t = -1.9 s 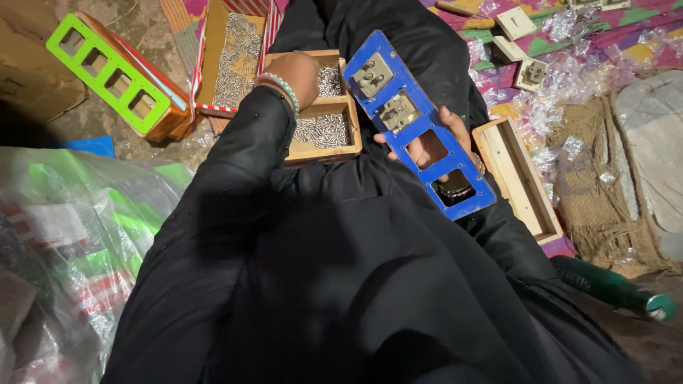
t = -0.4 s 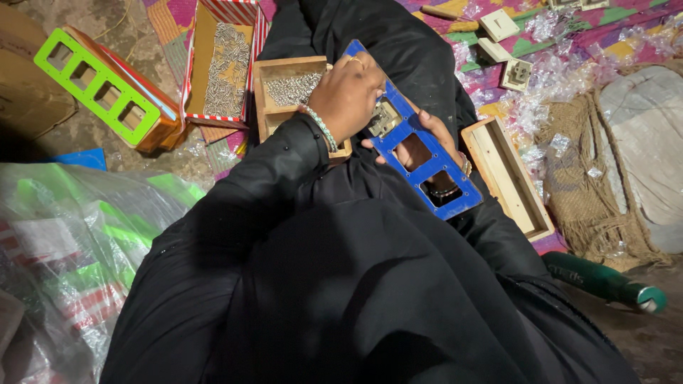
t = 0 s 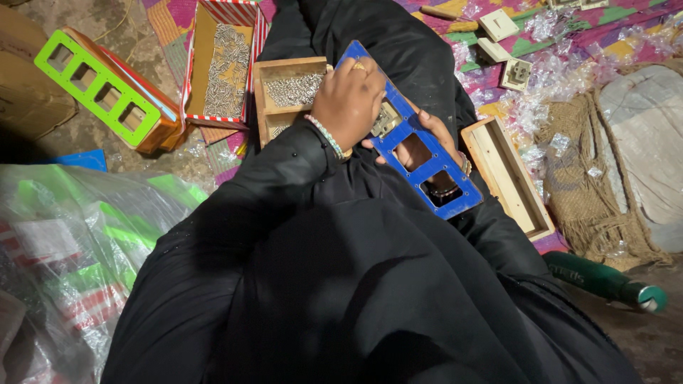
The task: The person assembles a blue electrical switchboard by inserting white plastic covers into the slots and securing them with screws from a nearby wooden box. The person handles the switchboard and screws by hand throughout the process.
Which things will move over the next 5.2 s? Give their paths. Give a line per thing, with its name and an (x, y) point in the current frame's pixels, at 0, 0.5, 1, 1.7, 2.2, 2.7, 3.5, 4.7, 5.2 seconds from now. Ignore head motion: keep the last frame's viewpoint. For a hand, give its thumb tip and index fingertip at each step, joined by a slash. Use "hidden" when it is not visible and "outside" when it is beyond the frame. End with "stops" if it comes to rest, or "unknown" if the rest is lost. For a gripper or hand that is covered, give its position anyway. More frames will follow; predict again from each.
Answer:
blue switchboard plate: (406, 130) (405, 130) (407, 131) (406, 132) (406, 132) (407, 129) (374, 125) (369, 109) (366, 105)
left hand: (380, 96)/(379, 85) (373, 103)/(383, 94) (370, 104)/(385, 99) (371, 104)/(385, 97) (373, 111)/(385, 104) (354, 98)/(368, 87) (298, 103)/(298, 95) (364, 126)/(374, 124) (367, 142)/(373, 135)

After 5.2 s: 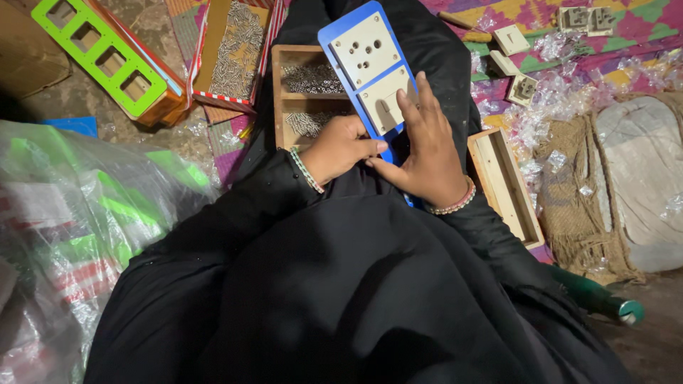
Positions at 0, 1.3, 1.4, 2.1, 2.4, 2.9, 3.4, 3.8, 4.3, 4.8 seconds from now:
blue switchboard plate: (391, 109) (385, 120) (391, 118) (419, 109) stops
left hand: (383, 146)/(390, 139) (377, 146)/(367, 142) (363, 133)/(354, 129) (332, 76)/(332, 75) (324, 82)/(329, 82) (351, 70)/(347, 70) (421, 99)/(426, 96) (420, 98)/(422, 94) (425, 101)/(425, 94) (418, 107)/(421, 99)
right hand: (370, 162)/(402, 91) (393, 165)/(396, 127) (399, 158)/(403, 122) (460, 114)/(430, 87) (464, 114)/(432, 89) (466, 114)/(431, 91) (459, 118)/(428, 95) (457, 118)/(423, 97) stops

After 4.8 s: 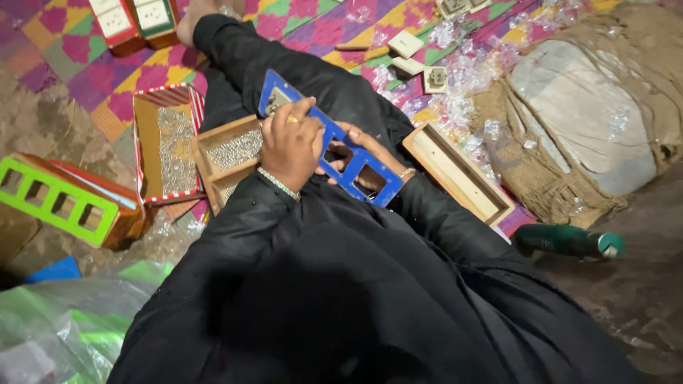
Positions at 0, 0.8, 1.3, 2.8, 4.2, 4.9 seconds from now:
left hand: (320, 134)/(318, 127) (322, 128)/(321, 121) (326, 126)/(322, 118) (315, 145)/(319, 122) (242, 156)/(258, 149) (260, 138)/(258, 138)
right hand: (351, 130)/(322, 127) (355, 126)/(326, 122) (357, 126)/(328, 121) (351, 133)/(323, 125) (351, 127)/(319, 125) (364, 124)/(324, 128)

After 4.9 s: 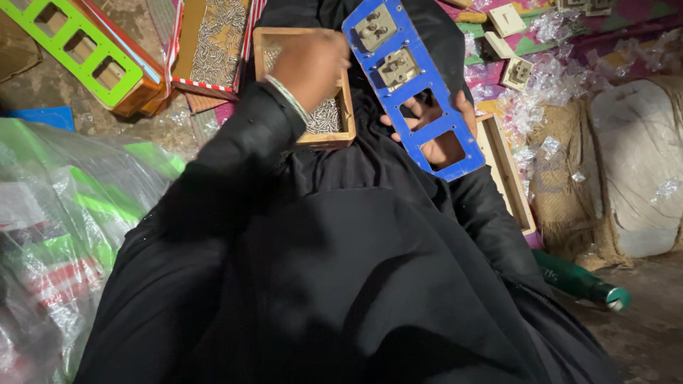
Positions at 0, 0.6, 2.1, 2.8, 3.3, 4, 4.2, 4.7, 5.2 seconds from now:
blue switchboard plate: (410, 89) (416, 88) (423, 87) (417, 90) stops
left hand: (342, 57)/(338, 56) (389, 107)/(389, 94) (396, 106)/(399, 92) (396, 101)/(396, 96) stops
right hand: (464, 92)/(417, 77) (470, 93)/(431, 86) (477, 99)/(437, 86) (471, 104)/(432, 97) stops

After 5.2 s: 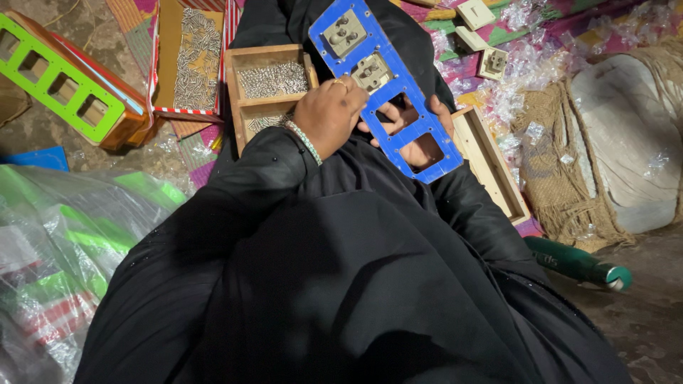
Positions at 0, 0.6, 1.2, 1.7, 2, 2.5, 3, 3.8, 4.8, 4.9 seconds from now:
left hand: (361, 105)/(364, 100) (363, 107)/(361, 101) (361, 110)/(363, 99) (366, 118)/(366, 103) (364, 113)/(369, 98) (366, 103)/(363, 97) (365, 104)/(363, 96) (359, 102)/(358, 90) stops

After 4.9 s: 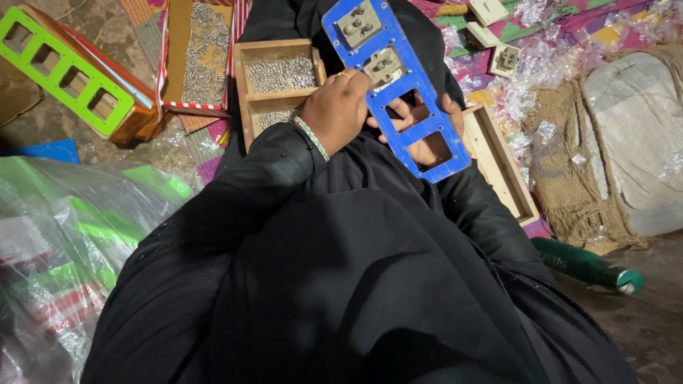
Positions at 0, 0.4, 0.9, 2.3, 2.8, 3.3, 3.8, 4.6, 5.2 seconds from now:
blue switchboard plate: (396, 85) (396, 86) (396, 85) (394, 88) (398, 88) (373, 81) (362, 110) (336, 23) (314, 1)
white plastic socket module: (505, 61) (505, 61) (505, 61) (505, 61) (505, 61) (505, 61) (505, 61) (505, 61) (496, 40)
left hand: (368, 96)/(367, 85) (375, 101)/(366, 88) (369, 98)/(368, 86) (363, 93)/(366, 84) (288, 66)/(281, 61) (310, 99)/(289, 46) (302, 109)/(317, 48) (274, 71)/outside (277, 57)/outside
right hand: (449, 97)/(410, 87) (448, 96)/(409, 87) (447, 94)/(407, 85) (446, 97)/(405, 86) (451, 95)/(412, 85) (392, 138)/(396, 78) (378, 155)/(377, 132) (473, 61)/(483, 55) (485, 43)/(497, 40)

